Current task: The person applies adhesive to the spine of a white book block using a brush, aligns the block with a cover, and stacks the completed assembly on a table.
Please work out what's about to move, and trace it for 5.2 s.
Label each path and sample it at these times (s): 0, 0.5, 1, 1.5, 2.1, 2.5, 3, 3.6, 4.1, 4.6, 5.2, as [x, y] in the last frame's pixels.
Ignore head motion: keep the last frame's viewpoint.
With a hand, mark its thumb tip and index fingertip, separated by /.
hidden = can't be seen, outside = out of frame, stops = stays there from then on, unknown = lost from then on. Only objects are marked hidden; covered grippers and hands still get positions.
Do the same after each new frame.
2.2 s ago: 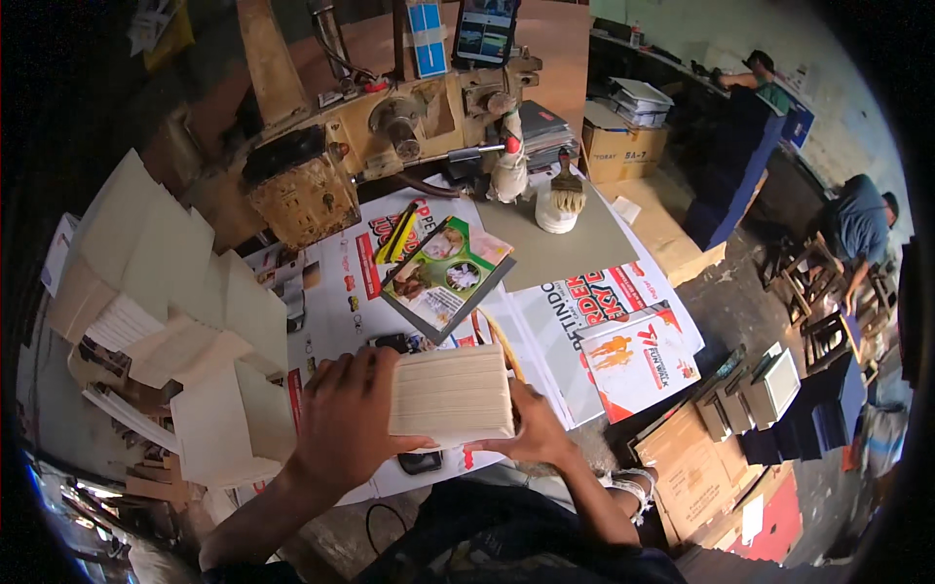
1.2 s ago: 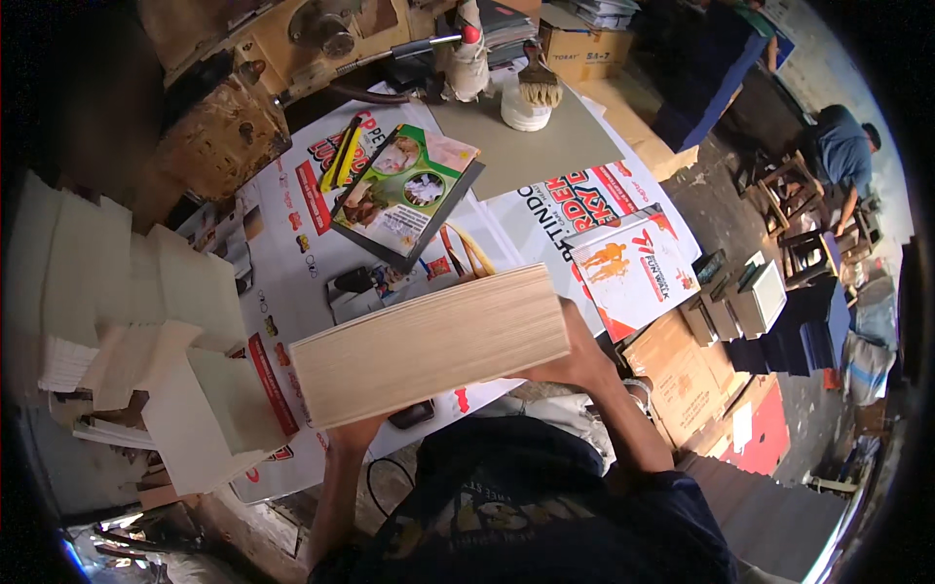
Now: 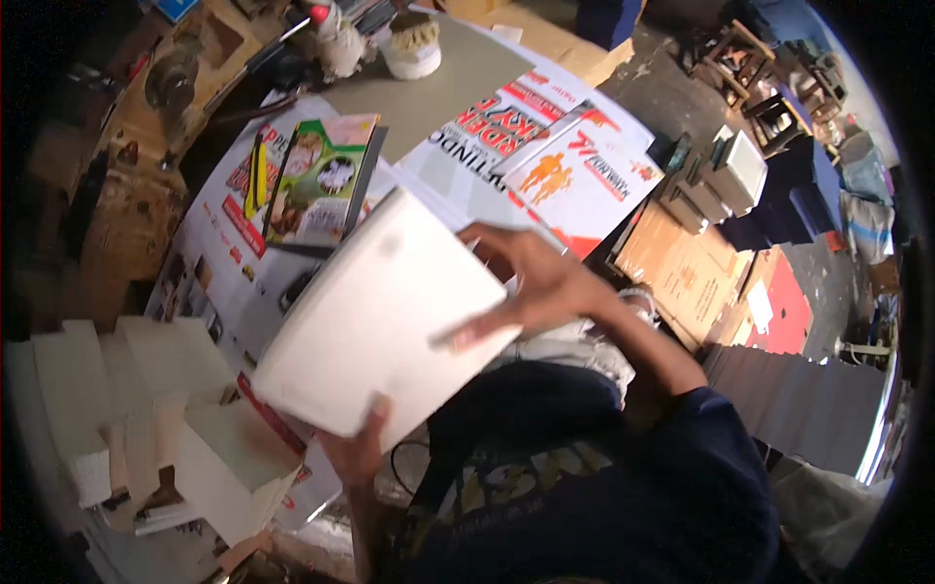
white book block: [384, 318] [405, 304] [409, 327] [394, 365] [389, 332] [389, 329] [407, 315] [386, 334] [380, 343] [417, 310] [408, 310]
left hand: [382, 395]/[345, 370] [379, 356]/[367, 347] [386, 376]/[367, 362] [346, 457]/[302, 390] [402, 387]/[310, 350] [407, 377]/[309, 358] [404, 377]/[309, 363] [408, 377]/[310, 363] [406, 371]/[320, 360] [376, 369]/[330, 362] [403, 393]/[310, 368]
right hand: [462, 346]/[453, 263] [534, 206]/[531, 180] [491, 380]/[468, 316] [469, 375]/[414, 351] [461, 310]/[374, 262] [476, 313]/[379, 222] [504, 311]/[502, 277] [445, 337]/[418, 280] [357, 365]/[325, 353] [377, 464]/[337, 438] [497, 339]/[446, 189]

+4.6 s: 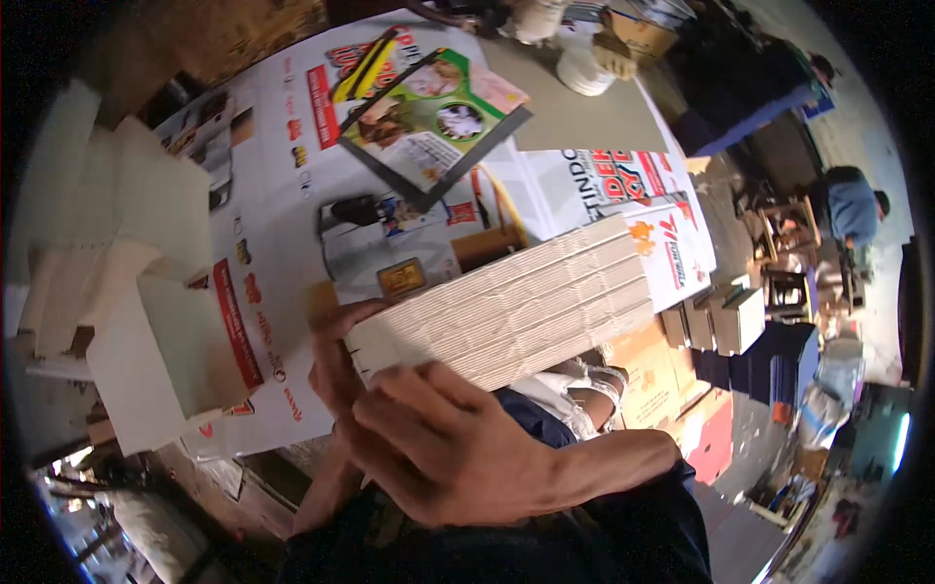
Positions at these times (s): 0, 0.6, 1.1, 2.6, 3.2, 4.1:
white book block: [504, 310] [512, 309] [499, 317] [514, 323] [484, 333] [466, 316]
left hand: [423, 345]/[373, 310] [447, 384]/[351, 307] [437, 377]/[341, 308] [460, 369]/[373, 301] [462, 373]/[369, 296] [423, 386]/[412, 332]
right hand: [399, 457]/[371, 413] [569, 376]/[618, 228] [570, 366]/[602, 276] [597, 336]/[588, 209] [535, 351]/[485, 259] [560, 392]/[571, 360]

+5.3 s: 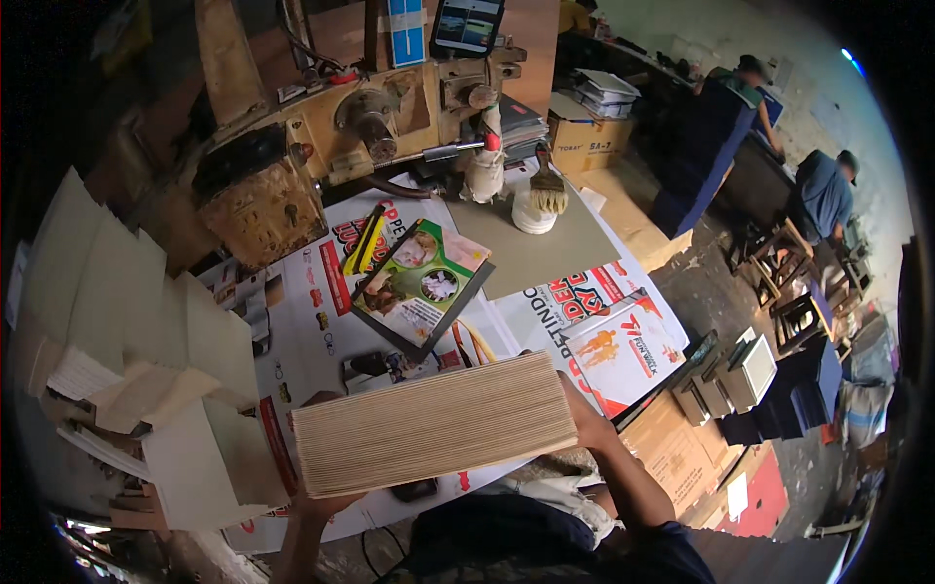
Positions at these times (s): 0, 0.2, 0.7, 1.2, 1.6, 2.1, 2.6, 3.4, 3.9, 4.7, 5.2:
white book block: [434, 425] [438, 417] [434, 429] [434, 416] [420, 431] [411, 433] [407, 439] [618, 318] [614, 336] [602, 327] [627, 340]
left hand: [404, 475]/[386, 426] [417, 472]/[400, 428] [403, 473]/[384, 435] [409, 473]/[391, 438] [401, 472]/[391, 454] [396, 481]/[380, 458] [417, 491]/[399, 454] [584, 361]/[567, 350] [604, 369]/[575, 367] [599, 360]/[559, 372] [619, 379]/[568, 401]
right hand: [508, 445]/[497, 382] [500, 450]/[491, 384] [502, 443]/[498, 372] [499, 444]/[493, 377] [490, 448]/[497, 382] [497, 451]/[504, 391] [497, 463]/[500, 398] [675, 324]/[667, 318] [662, 329]/[653, 328] [686, 321]/[691, 313] [661, 370]/[671, 371]

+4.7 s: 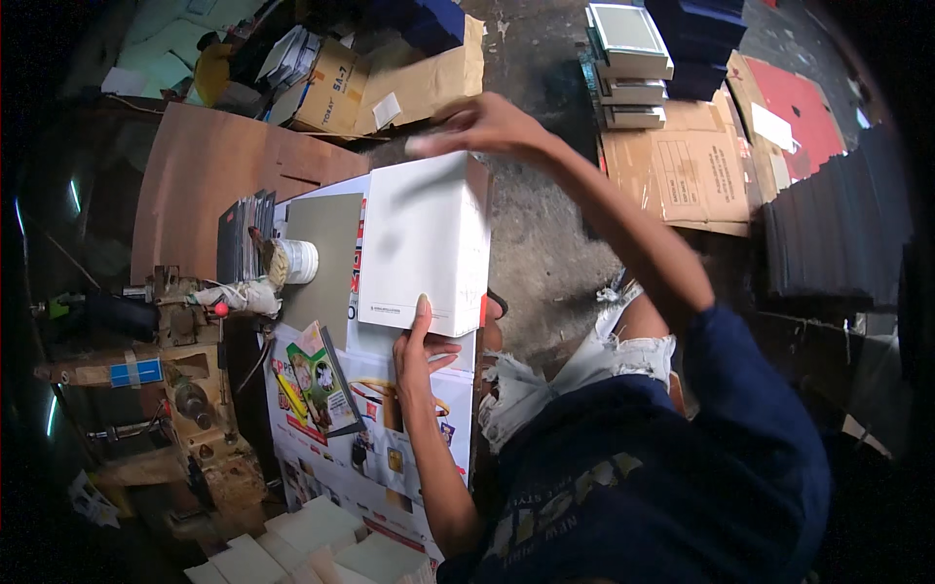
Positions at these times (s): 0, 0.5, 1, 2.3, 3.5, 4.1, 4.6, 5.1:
left hand: [421, 301]/[440, 318] [443, 300]/[465, 331] [445, 229]/[393, 203] outside outside outside outside [471, 399]/[487, 347]
right hand: [435, 166]/[458, 126] [470, 232]/[517, 183] [479, 227]/[518, 177] [257, 271]/[266, 223] [124, 291]/[104, 290] [134, 304]/[122, 305] [128, 312]/[103, 308] [307, 437]/[286, 425]

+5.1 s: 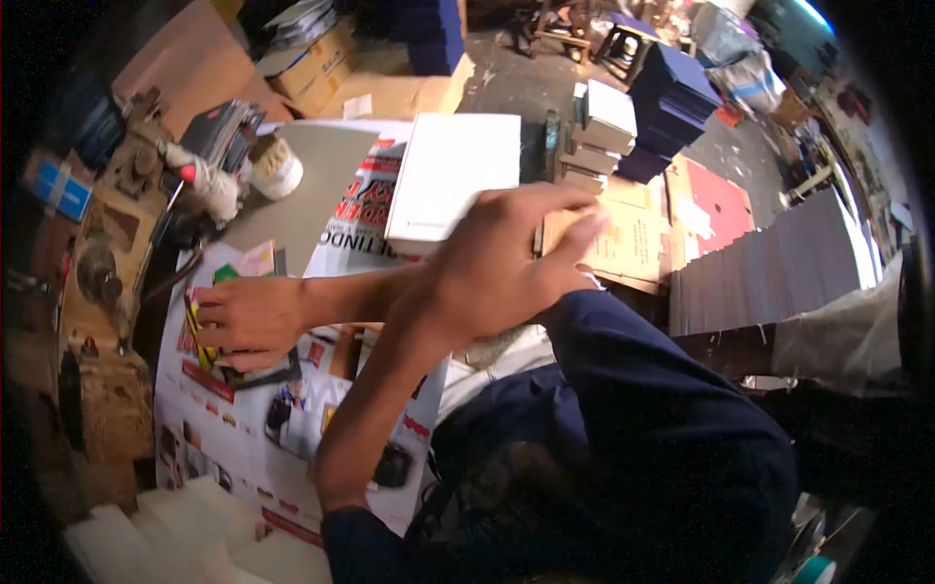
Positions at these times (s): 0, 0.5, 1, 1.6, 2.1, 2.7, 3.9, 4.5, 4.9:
wide glue brush: [264, 150] [264, 150] [264, 150] [264, 150] [264, 150] [264, 150] [248, 104] [249, 131] [278, 128]
left hand: [593, 233]/[586, 214] [651, 295]/[616, 299] [710, 321]/[705, 312] [631, 332]/[629, 310] [624, 328]/[622, 315] [430, 242]/[394, 228] [317, 162]/[271, 165] stops
right hand: [234, 360]/[213, 335] [290, 440]/[264, 427] [369, 455]/[347, 449] [291, 315]/[267, 308] [374, 151]/[353, 128] [401, 68]/[406, 60] [258, 91]/[256, 76] [261, 136]/[260, 123] [310, 123]/[300, 119]

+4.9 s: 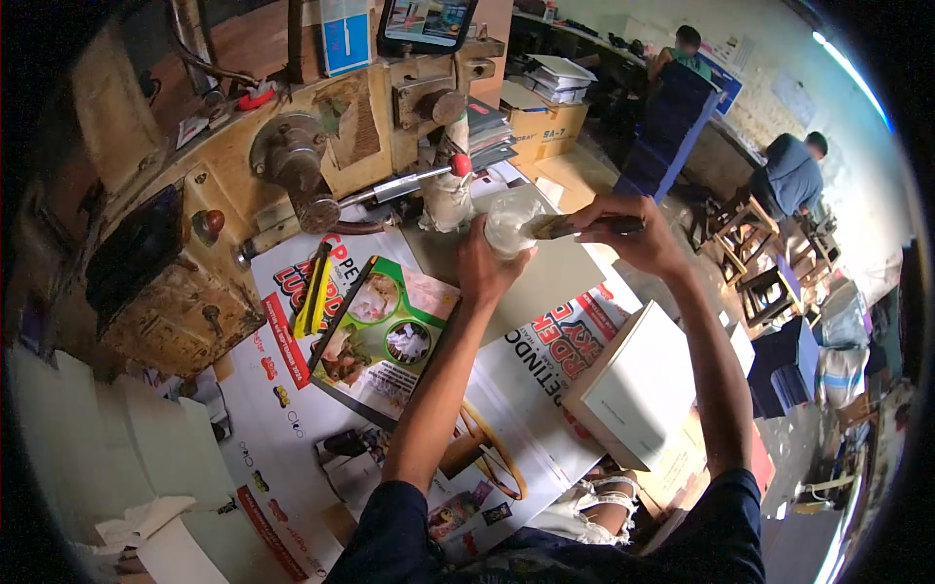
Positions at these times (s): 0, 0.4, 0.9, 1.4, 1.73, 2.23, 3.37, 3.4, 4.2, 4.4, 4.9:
wide glue brush: [573, 225] [571, 224] [569, 215] [609, 228] [805, 358] [729, 458] [634, 475] [632, 483] [656, 468] [629, 509] [690, 463]
white plastic glue cup: [513, 223] [504, 223] [505, 221] [513, 223] [528, 238] stops
left hand: [536, 252]/[491, 213] [525, 248]/[486, 216] [525, 248]/[487, 217] [533, 247]/[493, 213] [505, 283]/[489, 251] [688, 348]/[698, 325] [685, 354]/[692, 342] stops
right hand: [584, 237]/[579, 224] [595, 235]/[593, 223] [593, 197]/[594, 197] [643, 220]/[638, 220] [803, 387]/[803, 349] [728, 466]/[731, 456] [661, 475]/[671, 465] [662, 482]/[672, 470] [676, 481]/[689, 469] [664, 503]/[684, 488] [699, 461]/[699, 457]

